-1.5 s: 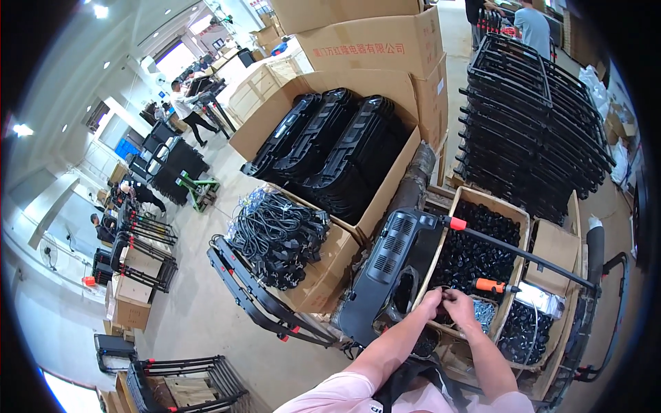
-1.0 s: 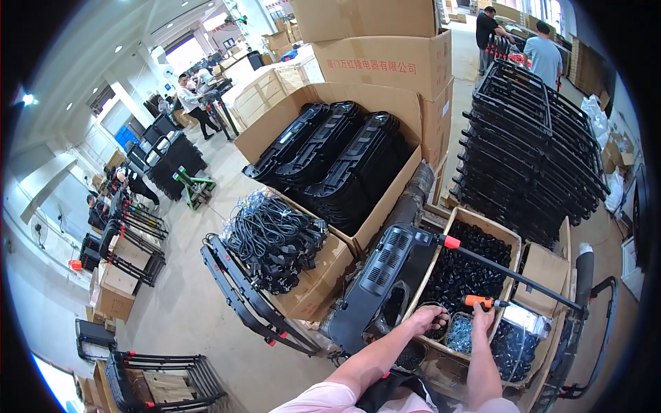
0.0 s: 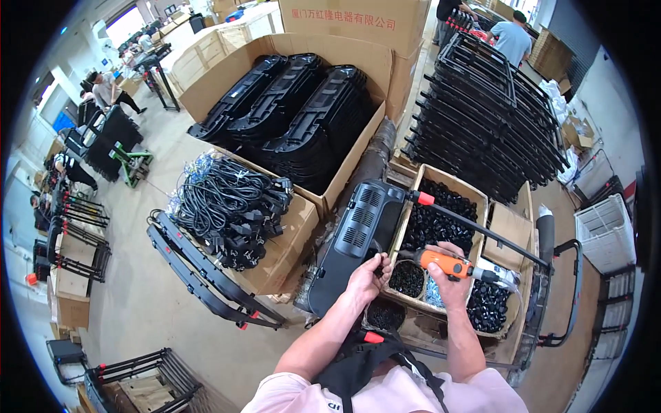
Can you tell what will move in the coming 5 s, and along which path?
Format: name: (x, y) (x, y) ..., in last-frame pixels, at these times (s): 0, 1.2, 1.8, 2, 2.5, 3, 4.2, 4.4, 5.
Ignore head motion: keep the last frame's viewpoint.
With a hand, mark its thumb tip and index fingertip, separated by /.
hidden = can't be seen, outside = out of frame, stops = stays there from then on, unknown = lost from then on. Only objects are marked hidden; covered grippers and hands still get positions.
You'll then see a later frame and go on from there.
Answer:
orange pneumatic screwdriver: (446, 264) (391, 203) (374, 185) (367, 177) (367, 181) (381, 215) (361, 193) (363, 192) (374, 273)
handful of small black screws: (379, 271) hidden hidden hidden hidden (359, 242) hidden hidden (347, 286)
left hand: (377, 254)/(385, 256) (377, 251)/(386, 250) (366, 241)/(375, 240) (364, 236)/(372, 238) (358, 230)/(367, 230) (352, 227)/(360, 227) (371, 270)/(380, 271) (364, 269)/(371, 273) (341, 268)/(351, 269)
right hand: (430, 266)/(441, 245) (382, 210)/(394, 192) (367, 194)/(375, 177) (361, 189)/(367, 175) (362, 192)/(369, 174) (372, 226)/(383, 205) (357, 206)/(363, 194) (357, 204)/(362, 192) (368, 281)/(379, 255)

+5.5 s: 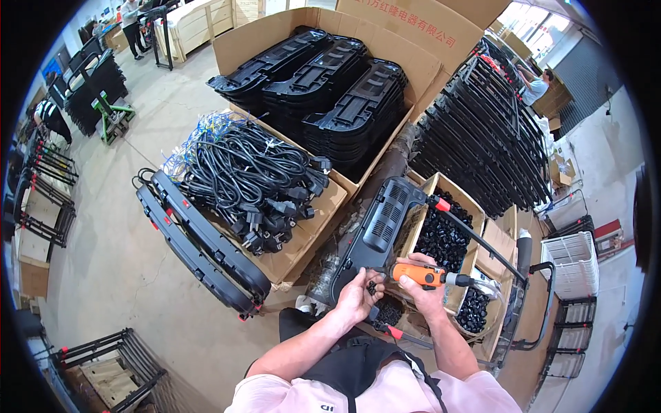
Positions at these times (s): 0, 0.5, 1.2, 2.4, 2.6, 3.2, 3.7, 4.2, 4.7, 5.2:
orange pneumatic screwdriver: (420, 276) (396, 263) (386, 257) (415, 289) (415, 290) (413, 283) (391, 279) (375, 278) (407, 290) (475, 371)
handful of small black screws: (371, 287) (364, 300) (361, 299) (356, 298) (358, 297) (358, 292) (354, 289) hidden hidden hidden
left hand: (366, 269)/(379, 271) (369, 282)/(375, 287) (363, 283)/(370, 285) (352, 280)/(362, 283) (354, 280)/(363, 281) (353, 276)/(364, 275) (348, 274)/(356, 270) (359, 284)/(368, 282) (372, 286)/(382, 287) (422, 258)/(417, 260)
right hand: (402, 279)/(411, 257) (379, 267)/(388, 245) (369, 265)/(375, 245) (397, 297)/(404, 272) (397, 296)/(404, 272) (395, 290)/(403, 267) (375, 286)/(385, 262) (359, 284)/(362, 265) (388, 295)/(400, 272) (463, 372)/(474, 360)

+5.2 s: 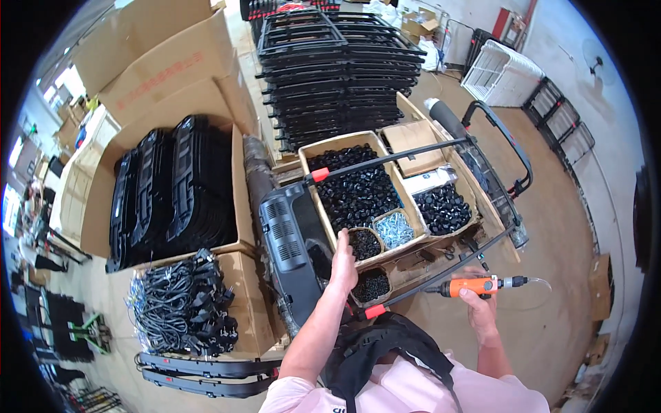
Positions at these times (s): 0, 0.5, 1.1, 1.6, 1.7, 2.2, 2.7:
orange pneumatic screwdriver: (474, 286) (434, 280) (408, 268) stops
black tube frame with vented console and red clips: (291, 258) (291, 266) (295, 266) (297, 267) (296, 252) (284, 275) outside
left hand: (343, 234)/(348, 233) (391, 289)/(377, 298) (388, 283)/(377, 298) (415, 301)/(406, 304) (405, 304)/(398, 309) (377, 306)/(385, 303) outside
right hand: (464, 294)/(470, 269) (434, 276)/(429, 278) (427, 302)/(425, 307) (360, 157)/(363, 153) (359, 157)/(369, 160) (381, 128)/(390, 128) (493, 156)/(503, 122)

